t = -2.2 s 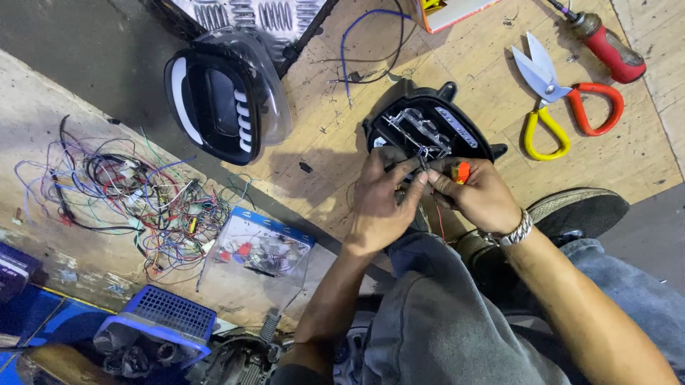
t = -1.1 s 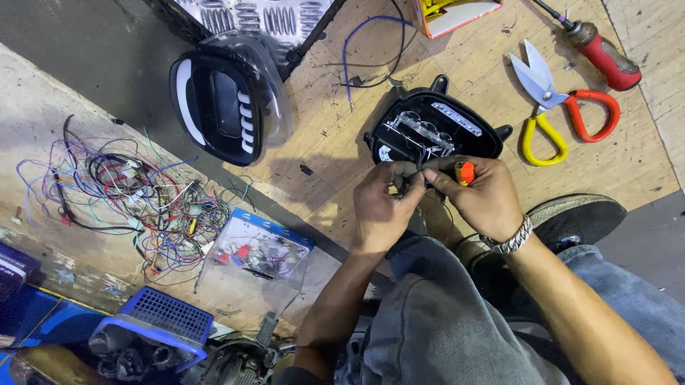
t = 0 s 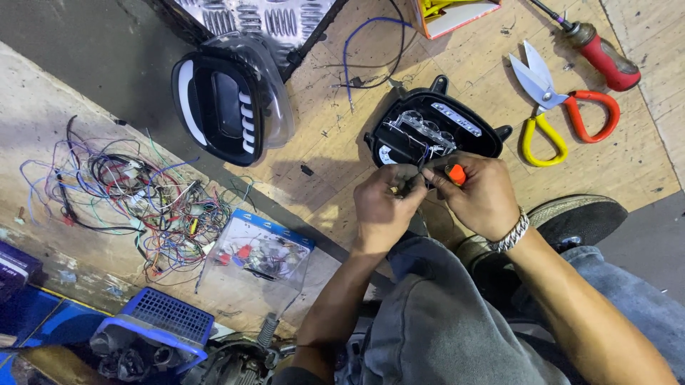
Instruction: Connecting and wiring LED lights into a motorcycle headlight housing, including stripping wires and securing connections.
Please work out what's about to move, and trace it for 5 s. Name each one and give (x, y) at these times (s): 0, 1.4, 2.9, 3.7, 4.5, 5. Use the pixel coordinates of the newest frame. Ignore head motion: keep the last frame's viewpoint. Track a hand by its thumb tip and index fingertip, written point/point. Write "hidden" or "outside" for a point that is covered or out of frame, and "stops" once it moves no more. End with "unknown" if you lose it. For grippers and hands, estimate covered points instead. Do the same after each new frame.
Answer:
red wire: hidden hidden (451, 228) (462, 233) (465, 252) (445, 225)
right hand: (423, 166)/(434, 179) (434, 179)/(432, 169) (426, 174)/(429, 167) (429, 171)/(430, 165) (433, 179)/(438, 172) (426, 171)/(430, 165)

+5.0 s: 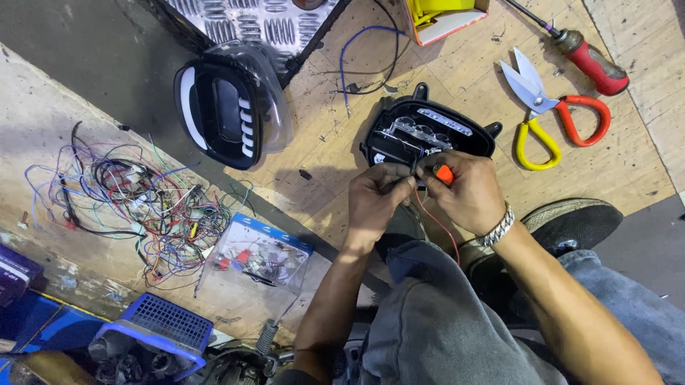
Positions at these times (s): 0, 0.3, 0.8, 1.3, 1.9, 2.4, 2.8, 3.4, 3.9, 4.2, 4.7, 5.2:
orange lighter: (443, 174) (450, 179) (457, 173) (448, 184) (452, 183) (442, 192) (455, 173) (442, 198) (453, 186) (477, 169) (459, 169) (460, 169)
red wire: (441, 227) (444, 232) (450, 240) hidden hidden hidden hidden hidden hidden (518, 233) (494, 174) (472, 121)
left hand: (411, 178)/(411, 169) (416, 177)/(406, 164) (418, 174)/(420, 165) (411, 175)/(413, 179) (415, 169)/(427, 164) (417, 161)/(423, 149) (409, 167)/(420, 150) (417, 159)/(415, 153) (413, 166)/(411, 150) (404, 163)/(404, 149) (419, 167)/(427, 156) (419, 159)/(415, 154)
right hand: (422, 174)/(426, 168) (421, 179)/(421, 172) (427, 174)/(432, 175) (436, 191)/(437, 177) (434, 184)/(436, 175) (444, 181)/(438, 171) (440, 183)/(438, 170) (439, 188)/(439, 176) (440, 182)/(441, 145) (443, 159)/(425, 145) (429, 168)/(434, 159) (427, 164)/(432, 160)

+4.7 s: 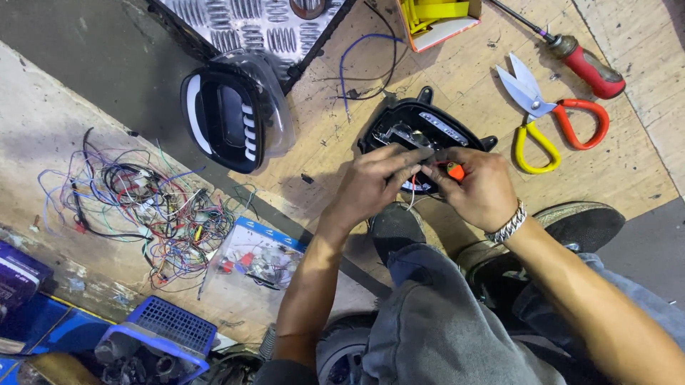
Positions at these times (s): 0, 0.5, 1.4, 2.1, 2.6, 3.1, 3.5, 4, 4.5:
orange lighter: (456, 171) (456, 171) (467, 171) (454, 181) (449, 171) (444, 177) (433, 180) (432, 180) (431, 168)
red wire: (489, 175) (467, 124) (514, 136) (515, 129) (343, 131) (366, 127) (323, 125) (343, 130) (369, 105)
left hand: (415, 169)/(423, 158) (416, 162)/(412, 156) (416, 165)/(413, 164) (409, 159)/(410, 164) (396, 131)/(386, 145) (384, 160)/(384, 156) (395, 155)/(390, 163) (393, 166)/(391, 159) (382, 145)/(375, 152)
right hand: (426, 170)/(431, 161) (424, 166)/(429, 162) (426, 159)/(430, 163) (405, 181)/(415, 160) (413, 164)/(416, 159) (407, 166)/(415, 161) (403, 170)/(408, 164) (405, 170)/(410, 166) (403, 157)/(406, 153)

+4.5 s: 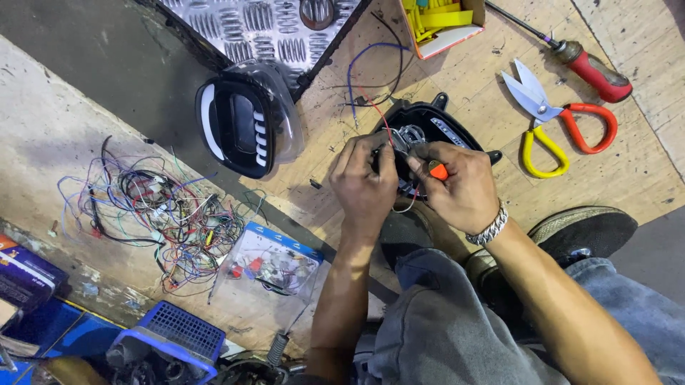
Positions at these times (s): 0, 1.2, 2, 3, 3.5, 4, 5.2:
black headlight housing with LEDs: (430, 148) (433, 150) (432, 150) (431, 150) (430, 150) (429, 151) (427, 162)
orange lighter: (438, 171) (456, 171) (462, 168) (471, 169) (474, 173) (486, 178) (675, 117)
red wire: (377, 110) (390, 121) (430, 89) (406, 111) (422, 121) (432, 124) (489, 164)
small piece of black tape: hidden hidden hidden hidden hidden (445, 165) (633, 106)
left hand: (390, 149)/(383, 156) (413, 168)/(398, 152) (417, 164)/(402, 151) (412, 151)/(399, 133) (429, 167)/(431, 167) (433, 168)/(425, 164) (423, 183)/(420, 178)
right hand: (410, 160)/(413, 157) (412, 172)/(422, 157) (416, 171)/(425, 170) (420, 171)/(425, 157) (429, 167)/(443, 162) (451, 167)/(466, 170) (638, 107)/(633, 101)

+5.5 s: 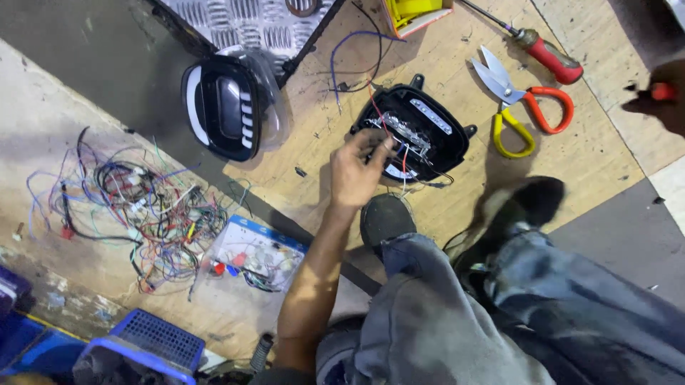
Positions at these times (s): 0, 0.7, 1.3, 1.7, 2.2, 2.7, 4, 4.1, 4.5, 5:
black headlight housing with LEDs: (412, 133) (425, 126) (423, 116) (413, 123) (410, 126) stops
orange lighter: (661, 92) (435, 154) (454, 124) (457, 127) (453, 136) (451, 135) (440, 139) (439, 141) (450, 144) (452, 160)
red wire: (372, 94) (382, 107) (445, 50) (465, 80) (480, 102) (483, 99) (484, 91) (485, 90) (501, 112) (499, 88)
left hand: (390, 142)/(388, 137) (398, 143)/(393, 136) (407, 146)/(405, 137) (409, 152)/(411, 142) (400, 147)/(400, 145) (399, 149)/(403, 140) (400, 149)/(397, 147) (400, 150)/(396, 153) (394, 147)/(392, 161) (404, 150)/(403, 152)
right hand: (618, 105)/(657, 100) (407, 163)/(403, 137) (418, 127)/(422, 126) (417, 133)/(422, 123) (421, 134)/(431, 130) (418, 142)/(427, 133) (407, 151)/(416, 141) (407, 152)/(416, 143) (413, 153)/(421, 145) (425, 158)/(433, 159)

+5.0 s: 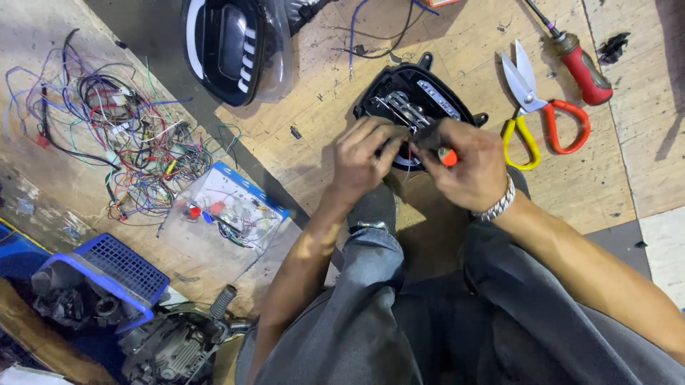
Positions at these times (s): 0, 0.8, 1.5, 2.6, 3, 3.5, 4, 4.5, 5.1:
black headlight housing with LEDs: (414, 113) (420, 118) (423, 117) (431, 125) stops
orange lighter: (447, 156) (546, 124) (436, 141) (501, 86) stops
scissors with red and yellow handles: (533, 104) (533, 104) hidden (537, 108) (592, 170) (552, 150) (532, 162) (484, 172) (467, 183)
red wire: (518, 86) (522, 55) (581, 10) stops
blue wire: (355, 13) (355, 13) (355, 13) (336, 122) (340, 152) (321, 86) (358, 86) stops
thin black wire: (398, 41) (398, 41) (398, 41) (398, 41) (398, 41) (398, 41) (418, 12) (400, 32) (406, 37)
left hand: (401, 135)/(400, 137) (408, 132)/(405, 130) (319, 87)/(323, 98) (303, 85)/(296, 80) (314, 137)/(311, 129) (314, 100)/(313, 90) (415, 15)/(412, 6) (384, 134)/(385, 122) (419, 165)/(408, 167)
right hand: (420, 147)/(428, 150) (506, 118)/(548, 103) (408, 139)/(412, 136) (532, 145)/(572, 94) (571, 197)/(599, 171) (526, 170)/(534, 140) (510, 177)/(517, 150) (472, 202)/(473, 169) (451, 205)/(469, 171)

